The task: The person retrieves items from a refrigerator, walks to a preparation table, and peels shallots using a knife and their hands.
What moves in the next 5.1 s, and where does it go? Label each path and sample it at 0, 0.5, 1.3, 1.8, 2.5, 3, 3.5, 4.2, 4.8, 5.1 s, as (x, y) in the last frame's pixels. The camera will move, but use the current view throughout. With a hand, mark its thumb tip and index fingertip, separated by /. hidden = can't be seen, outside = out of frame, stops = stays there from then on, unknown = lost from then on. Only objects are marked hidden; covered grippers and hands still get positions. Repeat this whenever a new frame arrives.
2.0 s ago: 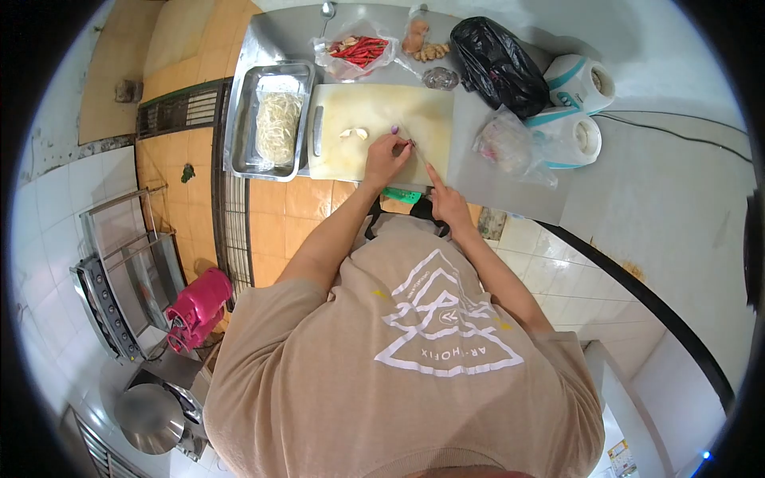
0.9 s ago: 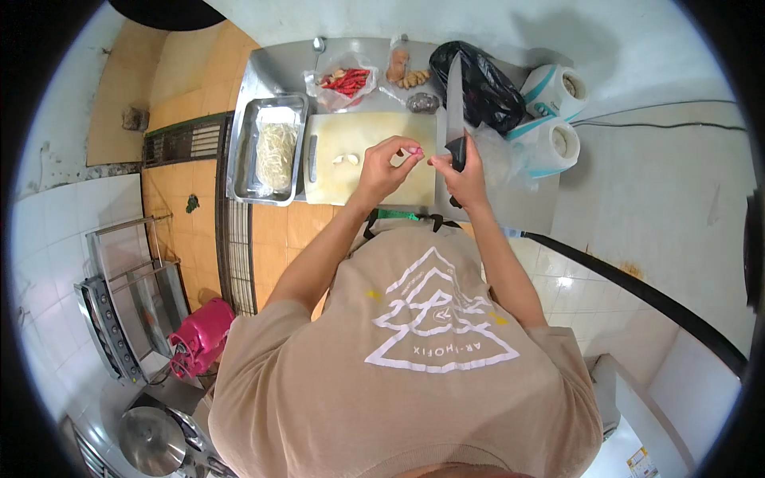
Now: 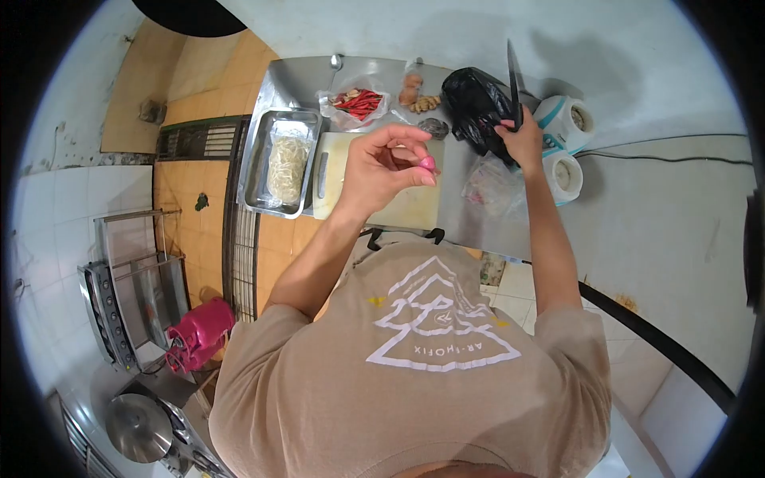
kitchen knife with black handle: (515, 98) (491, 90) (431, 115) (408, 129) (400, 132) (458, 101) (523, 84) (442, 121) (509, 74) (522, 79)
small purple shallot: (427, 164) (417, 163) (379, 207) (365, 222) (353, 216) (350, 217) (350, 220) (371, 205) (348, 192) (345, 195)
left hand: (433, 180)/(427, 135) (421, 168)/(415, 127) (387, 213)/(373, 186) (371, 226)/(363, 208) (360, 226)/(341, 186) (338, 225)/(336, 180) (344, 230)/(333, 181) (368, 205)/(373, 190) (335, 187)/(344, 183) (335, 190)/(342, 190)
right hand: (499, 127)/(514, 103) (435, 161)/(462, 131) (393, 195)/(407, 143) (385, 206)/(398, 170) (383, 210)/(390, 174) (427, 151)/(441, 139) (510, 114)/(529, 96) (391, 193)/(419, 134) (472, 115)/(499, 91) (512, 112)/(527, 88)

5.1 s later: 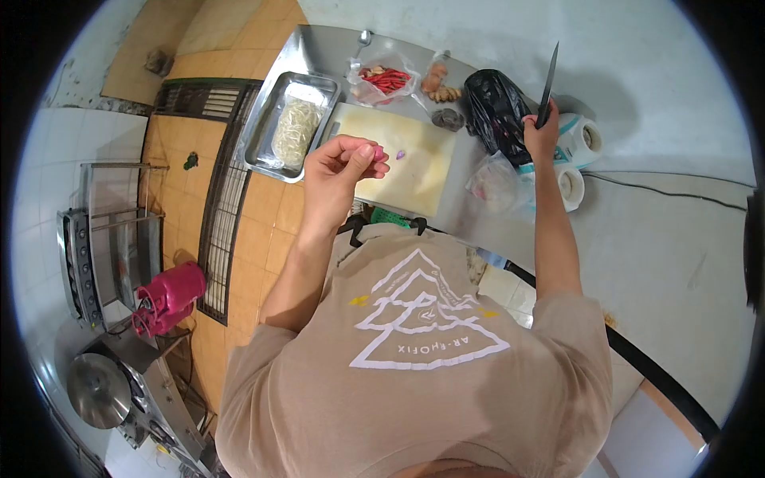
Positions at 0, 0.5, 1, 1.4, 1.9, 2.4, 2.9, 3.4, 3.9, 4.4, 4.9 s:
kitchen knife with black handle: (547, 90) (498, 87) (472, 93) (464, 93) (467, 93) (478, 91) (518, 69) (536, 95) (539, 97) (519, 104) (428, 136)
small purple shallot: (377, 153) (399, 146) (403, 155) (400, 160) (397, 162) (400, 164) (393, 163) (388, 153) (390, 153) (390, 154) (372, 153)
left hand: (368, 146)/(373, 149) (388, 138)/(393, 140) (393, 145)/(400, 149) (394, 151)/(398, 150) (394, 161)/(394, 145) (396, 176)/(395, 139) (387, 175)/(390, 147) (386, 165)/(388, 142) (389, 162)/(392, 145) (393, 167)/(386, 142) (381, 161)/(376, 142)
right hand: (531, 117)/(549, 99) (449, 137)/(481, 94) (417, 151)/(448, 108) (415, 155)/(453, 100) (414, 153)/(450, 102) (418, 150)/(457, 103) (488, 102)/(513, 80) (523, 121)/(540, 103) (531, 124)/(542, 105) (497, 124)/(508, 100) (432, 155)/(403, 135)

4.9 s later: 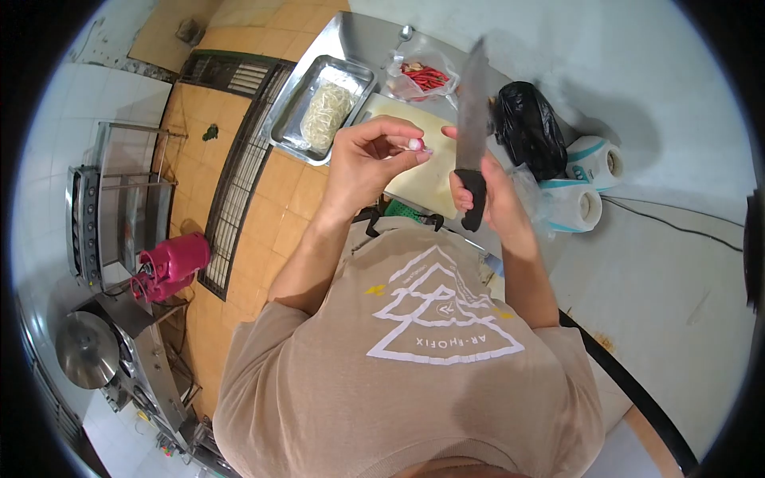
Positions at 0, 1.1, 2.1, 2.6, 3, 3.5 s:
kitchen knife with black handle: (471, 137) (389, 160) (375, 158) (369, 147) (420, 152) (363, 149)
left hand: (423, 155)/(422, 135) (406, 163)/(401, 128) (402, 160)/(412, 133) (401, 157)/(398, 130) (405, 157)/(397, 117) (395, 154)/(391, 114)
right hand: (474, 156)/(446, 132) (434, 199)/(432, 145) (435, 200)/(430, 145) (427, 197)/(424, 144) (443, 192)/(428, 149) (425, 198)/(425, 146)

